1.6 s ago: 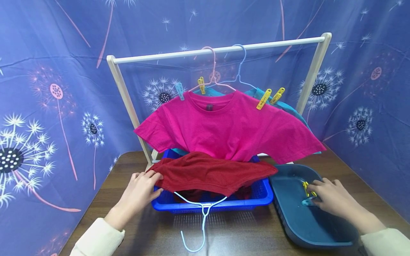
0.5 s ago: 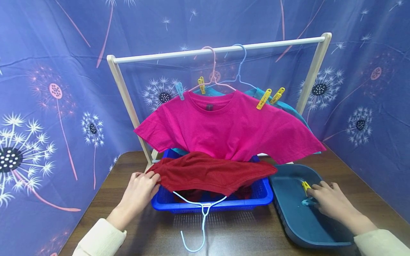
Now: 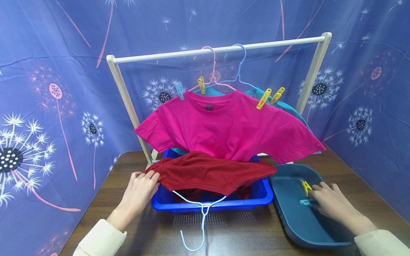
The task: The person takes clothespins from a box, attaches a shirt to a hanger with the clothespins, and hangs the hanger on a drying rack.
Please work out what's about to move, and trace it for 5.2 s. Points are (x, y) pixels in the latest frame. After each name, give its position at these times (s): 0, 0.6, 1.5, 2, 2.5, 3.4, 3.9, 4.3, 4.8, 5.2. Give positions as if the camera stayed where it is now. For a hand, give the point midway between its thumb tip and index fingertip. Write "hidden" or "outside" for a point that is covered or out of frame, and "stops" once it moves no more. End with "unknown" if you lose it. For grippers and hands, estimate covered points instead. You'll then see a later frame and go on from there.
light blue wire hanger: (205, 206) (205, 205) (205, 192) (204, 178) (202, 165) (200, 142) (200, 143) (201, 142) stops
light blue clothespin: (307, 203) (307, 204) (304, 201) (305, 198) (303, 193) (285, 178) (268, 165) (256, 155) (246, 146) (242, 146)
left hand: (159, 183) (159, 183) (158, 178) (158, 174) (158, 171) (159, 165) stops
right hand: (320, 205) (320, 206) (316, 204) (315, 202) (312, 195) (293, 179) (274, 164) (264, 154) (256, 144) (252, 143)

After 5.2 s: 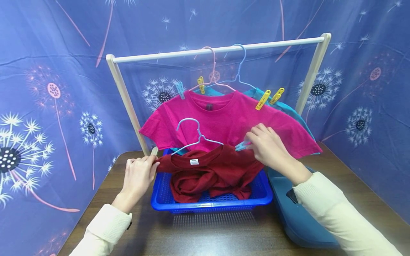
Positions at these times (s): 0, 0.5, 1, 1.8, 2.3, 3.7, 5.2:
right hand: (252, 143) (250, 145) (246, 146) (267, 154) (286, 163) (314, 187) (315, 195)

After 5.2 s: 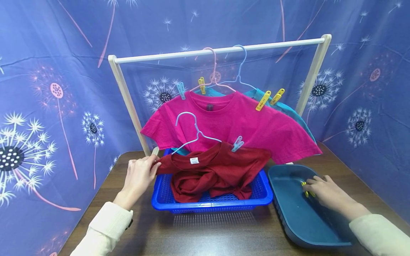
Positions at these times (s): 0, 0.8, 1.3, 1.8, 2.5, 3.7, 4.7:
yellow clothespin: (307, 189) (305, 192) (308, 194) (308, 196) (308, 197) (309, 192) (297, 185)
right hand: (315, 195) (311, 194) (315, 195) (311, 201) (313, 202) (310, 197) (302, 190)

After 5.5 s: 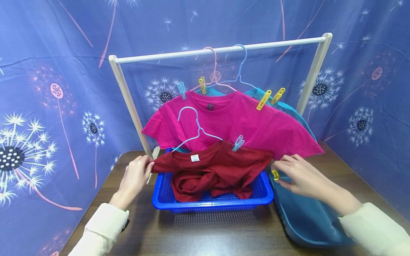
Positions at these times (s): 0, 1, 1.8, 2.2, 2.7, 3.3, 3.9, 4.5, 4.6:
dark red T-shirt: hidden (211, 170) (210, 175) (207, 176) (201, 176) (194, 175) (193, 175) (197, 176) (200, 176)
yellow clothespin: (276, 175) (232, 162) (195, 154) (180, 153) (166, 150) (163, 151) stops
right hand: (282, 178) (236, 165) (201, 156) (185, 154) (167, 149) (163, 150) (163, 153) (166, 153) (168, 153)

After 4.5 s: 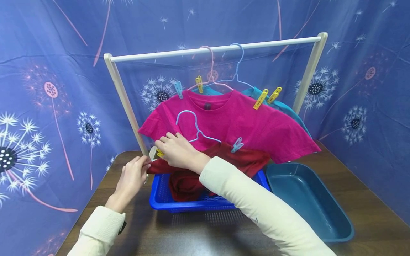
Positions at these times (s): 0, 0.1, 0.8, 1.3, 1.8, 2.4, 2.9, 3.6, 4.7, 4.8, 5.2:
dark red T-shirt: (195, 176) (197, 176) (207, 175) (209, 171) (209, 171) (209, 171) (209, 171) (208, 169) (205, 149) (205, 147) (200, 140)
light blue wire hanger: (198, 133) (198, 133) (198, 130) (198, 134) (199, 135) (198, 134) (199, 134) (196, 129) (187, 89) (187, 84) (182, 71)
light blue clothespin: (237, 145) (237, 145) (237, 145) (237, 145) (237, 146) (237, 146) (238, 146) (238, 144) (234, 109) (234, 106) (228, 93)
yellow clothespin: (160, 153) (161, 154) (163, 155) (163, 154) (163, 155) (163, 154) (163, 154) (161, 150) (146, 114) (146, 110) (140, 96)
left hand: (151, 165) (151, 165) (151, 165) (152, 165) (153, 165) (154, 165) (154, 165) (151, 162) (136, 126) (135, 122) (128, 107)
right hand: (163, 153) (165, 153) (190, 153) (222, 145) (248, 145) (257, 151) (257, 154) (258, 153) (259, 120) (258, 117) (253, 106)

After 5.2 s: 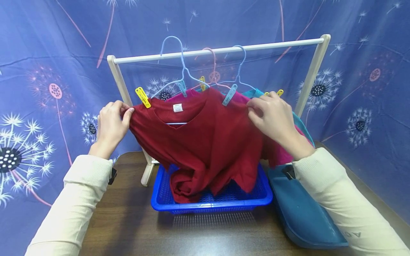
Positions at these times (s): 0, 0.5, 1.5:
light blue wire hanger: (184, 73) (181, 69) (181, 81)
light blue clothespin: (230, 95) (223, 88) (219, 102)
left hand: (131, 108) (128, 98) (135, 111)
right hand: (255, 107) (247, 100) (241, 114)

